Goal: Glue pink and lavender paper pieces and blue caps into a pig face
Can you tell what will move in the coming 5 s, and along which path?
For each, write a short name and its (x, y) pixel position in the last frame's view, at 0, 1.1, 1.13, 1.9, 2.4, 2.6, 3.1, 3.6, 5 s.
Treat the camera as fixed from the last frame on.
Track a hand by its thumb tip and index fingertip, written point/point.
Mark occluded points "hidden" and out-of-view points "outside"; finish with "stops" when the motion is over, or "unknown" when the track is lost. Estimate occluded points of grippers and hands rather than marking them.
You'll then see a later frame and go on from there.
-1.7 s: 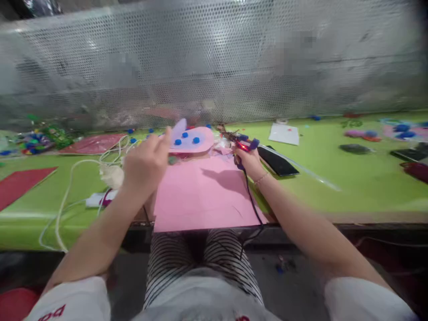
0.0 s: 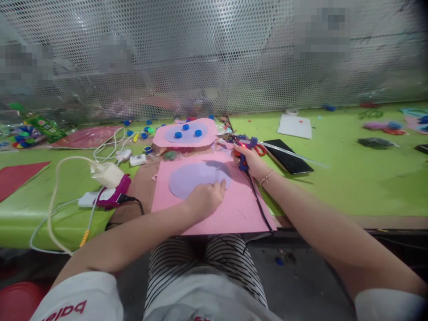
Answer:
blue hot glue gun: (244, 146) (243, 144) (244, 144) (240, 147) (239, 148) (239, 148) (240, 148) (240, 147) (252, 140)
left hand: (214, 193)/(224, 181) (222, 196)/(224, 179) (221, 192)/(221, 175) (223, 188)/(221, 169) (226, 189)/(222, 169) (228, 191)/(231, 172) (234, 206)/(236, 181) (233, 204)/(236, 180) (216, 161)/(216, 161)
right hand: (233, 146)/(236, 151) (234, 143)/(237, 150) (235, 143)/(237, 150) (228, 147)/(232, 152) (228, 148)/(233, 152) (228, 147)/(232, 152) (229, 147)/(232, 153) (229, 147)/(233, 152) (241, 146)/(246, 149)

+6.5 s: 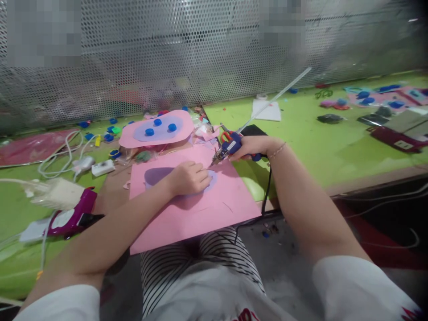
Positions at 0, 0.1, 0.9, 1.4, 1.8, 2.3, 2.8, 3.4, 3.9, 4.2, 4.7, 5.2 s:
blue hot glue gun: (229, 145) (231, 147) (232, 147) (231, 146) (232, 145) (231, 144) (230, 143) (228, 142) (217, 151) (224, 131) stops
left hand: (210, 177)/(203, 180) (210, 177)/(203, 181) (210, 178)/(201, 181) (209, 177)/(203, 180) (209, 176)/(202, 180) (209, 176)/(202, 179) (209, 176)/(202, 179) (209, 175)/(201, 179) (207, 173)/(198, 174) (200, 162)/(202, 150) (204, 173)/(206, 162) (203, 170)/(197, 158)
right hand: (230, 162)/(241, 158) (233, 163)/(243, 159) (234, 164)/(243, 157) (233, 163)/(245, 157) (233, 162)/(244, 156) (232, 160)/(243, 155) (230, 157)/(239, 155) (228, 157)/(236, 153) (221, 155)/(219, 155) (222, 139)/(221, 135) stops

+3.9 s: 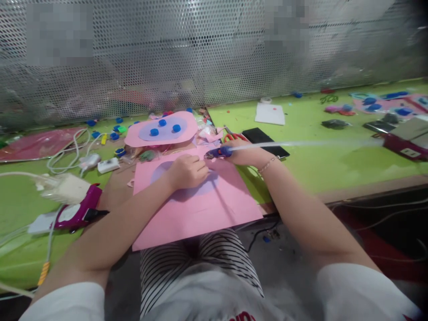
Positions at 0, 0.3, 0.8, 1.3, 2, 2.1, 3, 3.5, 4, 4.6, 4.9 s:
blue hot glue gun: (219, 152) (227, 133) (227, 134) (226, 134) (226, 136) (226, 136) (226, 138) (225, 137) (223, 139) stops
left hand: (210, 173)/(201, 175) (202, 163)/(205, 152) (207, 174)/(209, 163) (206, 171)/(199, 159) (207, 167)/(201, 158) (208, 169)/(205, 160) (210, 172)/(213, 165) (190, 165)/(183, 166) (164, 180)/(154, 174) (176, 172)/(176, 164) (186, 172)/(186, 164)
right hand: (224, 157)/(221, 156) (225, 141)/(224, 137) (225, 141)/(225, 138) (225, 142)/(222, 138) (225, 145)/(222, 141) (225, 146)/(222, 142) (224, 146)/(224, 145) (225, 147)/(224, 144) (222, 149)/(222, 146) stops

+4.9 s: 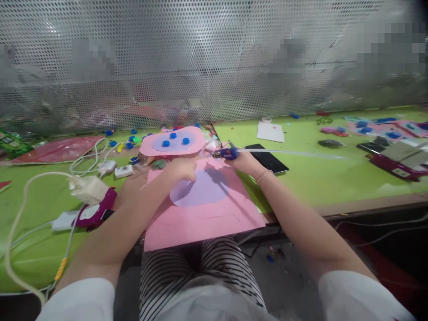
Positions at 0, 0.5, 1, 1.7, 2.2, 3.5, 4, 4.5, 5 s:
blue hot glue gun: (227, 153) (228, 151) (229, 149) (240, 158) (239, 158) (234, 157) stops
left hand: (194, 180)/(194, 173) (198, 178)/(199, 172) (214, 175)/(214, 174) (214, 183)/(213, 185) stops

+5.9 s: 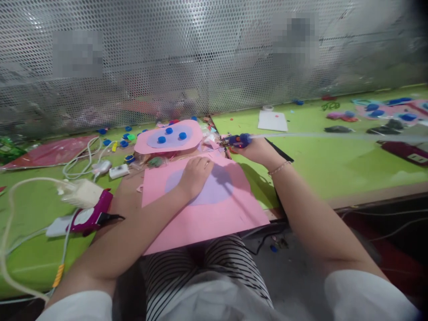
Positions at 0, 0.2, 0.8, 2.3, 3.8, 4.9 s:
blue hot glue gun: (237, 141) (237, 141) (234, 144) (234, 147) (225, 151) (227, 152)
left hand: (209, 168)/(212, 165) (210, 175)/(214, 177) (222, 192)/(222, 171) (177, 159)/(174, 156) (175, 174)/(170, 174) (191, 198)/(200, 199)
right hand: (233, 149)/(236, 147) (232, 148)/(234, 147) (229, 151)/(230, 149) (227, 153)/(230, 152) (214, 159)/(226, 160) (222, 162)/(225, 160)

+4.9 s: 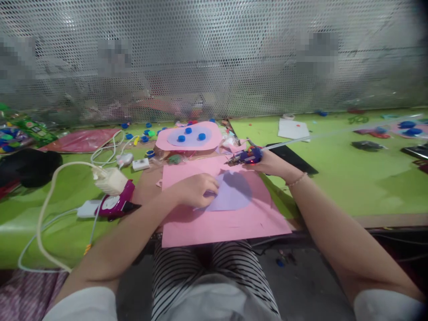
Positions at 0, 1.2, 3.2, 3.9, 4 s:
blue hot glue gun: (248, 157) (232, 153) (219, 153) (223, 154) (223, 154)
left hand: (211, 198)/(219, 201) (215, 215)/(226, 204) (216, 216)/(225, 204) (217, 213)/(223, 206) (217, 211)/(221, 207)
right hand: (242, 167)/(245, 164) (242, 163)/(246, 159) (232, 160)/(231, 158) (233, 166)/(237, 159) (234, 165)/(236, 158)

